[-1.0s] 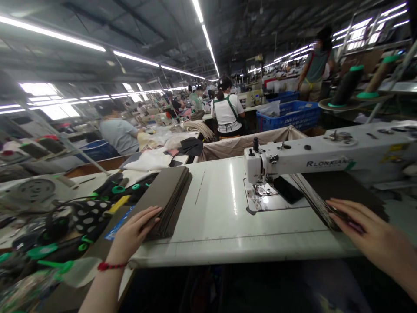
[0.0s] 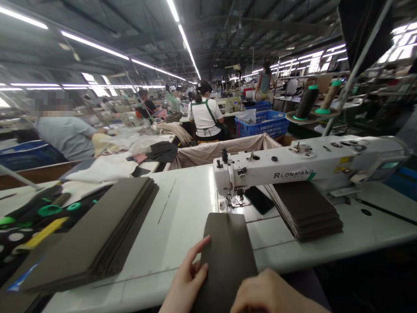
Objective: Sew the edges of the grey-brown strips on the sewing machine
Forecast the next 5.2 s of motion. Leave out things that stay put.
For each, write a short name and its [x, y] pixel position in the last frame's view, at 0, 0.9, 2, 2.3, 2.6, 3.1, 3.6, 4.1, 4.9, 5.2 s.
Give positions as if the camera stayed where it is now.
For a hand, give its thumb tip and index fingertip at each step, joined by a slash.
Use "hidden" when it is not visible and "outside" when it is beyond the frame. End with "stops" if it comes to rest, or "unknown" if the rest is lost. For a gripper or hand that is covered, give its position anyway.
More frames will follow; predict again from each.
grey-brown strip: [228, 265] [217, 255] [221, 253] [220, 248] [217, 238] [217, 219] [214, 204] [212, 192] [211, 184] [211, 184]
small thread snips: [281, 233] [239, 225] stops
left hand: [208, 262]/[205, 236] [220, 250]/[224, 225] [217, 242]/[223, 224] [217, 241]/[222, 223] unknown
right hand: [242, 303]/[233, 296] [243, 224]/[231, 213] stops

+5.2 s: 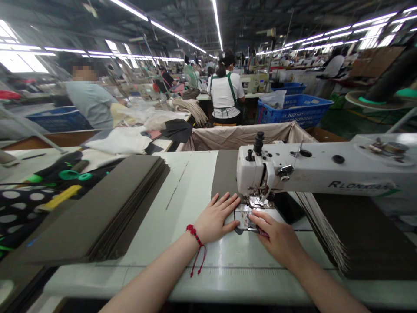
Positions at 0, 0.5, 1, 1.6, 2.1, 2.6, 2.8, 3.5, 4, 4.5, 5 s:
grey-brown strip: [229, 176] [228, 176] [228, 177] [188, 240] [225, 265] [227, 266] [224, 269] outside [72, 177] [111, 201] [96, 204]
grey-brown strip: [363, 222] [363, 222] [363, 222] [363, 222] [363, 222] [363, 222] [363, 222] [363, 222] [363, 222] [363, 222] [362, 257]
small thread snips: [259, 232] [258, 232] [258, 229] outside outside outside outside [330, 299] [335, 291] outside outside
left hand: [239, 223]/[242, 200] [237, 223]/[243, 201] [239, 222]/[236, 194] [189, 251]/[199, 229] [211, 269]/[233, 255] [212, 296]/[225, 263] [179, 304]/[208, 282] [140, 298]/[156, 273] [34, 248]/[71, 219] [87, 249]/[98, 221] [188, 287]/[201, 261]
right hand: [262, 231]/[249, 217] [262, 231]/[249, 217] [261, 232]/[250, 217] [309, 311]/[293, 299] outside outside/[318, 312] outside/[291, 285] [311, 306]/[300, 305] [318, 291]/[299, 271] unknown

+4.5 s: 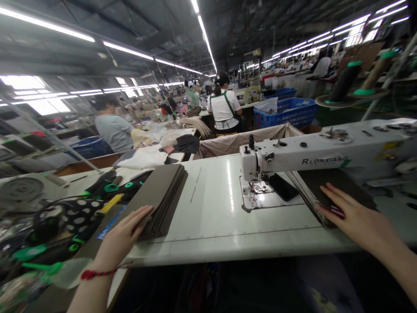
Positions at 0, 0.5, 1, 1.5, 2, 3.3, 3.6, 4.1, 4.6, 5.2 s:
grey-brown strip: [154, 196] [146, 198] stops
grey-brown strip: [332, 187] [322, 201] [244, 249] [243, 237] [247, 234] [245, 226] [242, 217] [241, 203] [238, 189] [236, 177]
small thread snips: [317, 233] [327, 244] [265, 242] [263, 207] stops
left hand: [147, 223]/[150, 208] [216, 235]/[222, 219] [245, 241]/[250, 223] [243, 225]/[248, 209] [245, 220]/[251, 206] [243, 216]/[248, 203] [243, 216]/[248, 203] [244, 217]/[249, 204] [244, 217]/[248, 204] [245, 214]/[244, 196]

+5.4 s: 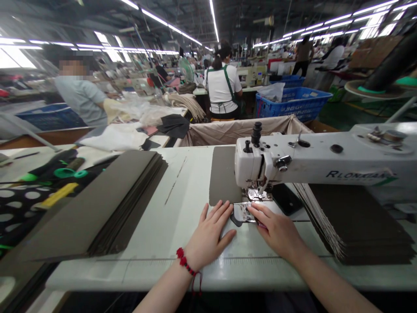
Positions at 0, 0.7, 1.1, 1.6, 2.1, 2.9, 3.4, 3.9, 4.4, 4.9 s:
grey-brown strip: [228, 177] [227, 171] [227, 171] [223, 171] [192, 223] [238, 261] [238, 271] [244, 277] [223, 269] outside
small thread snips: [258, 223] [258, 223] [258, 222] [258, 223] [259, 221] [318, 311] [314, 304] [322, 291] [307, 294] [345, 275]
right hand: [261, 223]/[248, 208] [261, 223]/[249, 209] [261, 223]/[249, 209] [262, 224]/[250, 210] [263, 225]/[253, 212] outside outside [322, 300]/[319, 300] [306, 296]/[289, 281] [326, 279]/[321, 288]

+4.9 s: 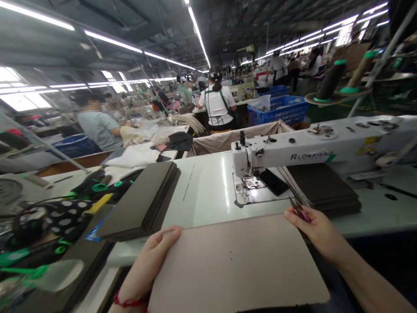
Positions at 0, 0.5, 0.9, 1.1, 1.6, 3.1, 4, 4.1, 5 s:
grey-brown strip: [236, 265] [214, 230] [137, 185] [139, 196] stops
grey-brown strip: [321, 183] [321, 183] [321, 183] [321, 183] [321, 183] [236, 227] [237, 224] [237, 224] [234, 205]
small thread snips: [299, 210] [287, 204] [287, 215] [312, 213] hidden [255, 204] stops
left hand: [182, 231]/[183, 235] [174, 207]/[177, 208] [136, 200]/[143, 190] [141, 218]/[145, 207] [160, 225]/[159, 206] [234, 215]/[238, 198] stops
right hand: [287, 213]/[289, 223] [278, 206]/[275, 212] [277, 215]/[273, 213] [300, 214]/[295, 207] unknown

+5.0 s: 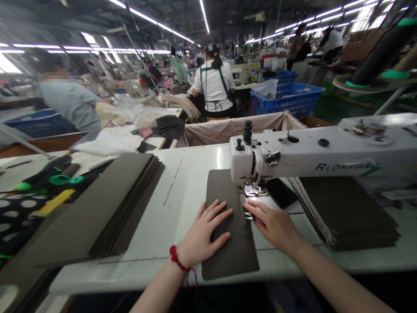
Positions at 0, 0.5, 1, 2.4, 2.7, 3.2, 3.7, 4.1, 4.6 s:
grey-brown strip: [228, 218] [227, 196] [224, 183] [222, 169] [222, 169] [222, 169] [209, 194] [194, 254] [221, 254]
small thread snips: [255, 219] [254, 219] [255, 219] [255, 219] [255, 218] [255, 218] [257, 220] [258, 216] [316, 288]
right hand: [259, 219]/[245, 206] [259, 219]/[246, 206] [259, 219]/[245, 205] [258, 219]/[245, 206] [259, 219]/[246, 206] [259, 219]/[246, 207] [260, 221]/[247, 208] [261, 217]/[251, 208] [310, 290]/[307, 288]

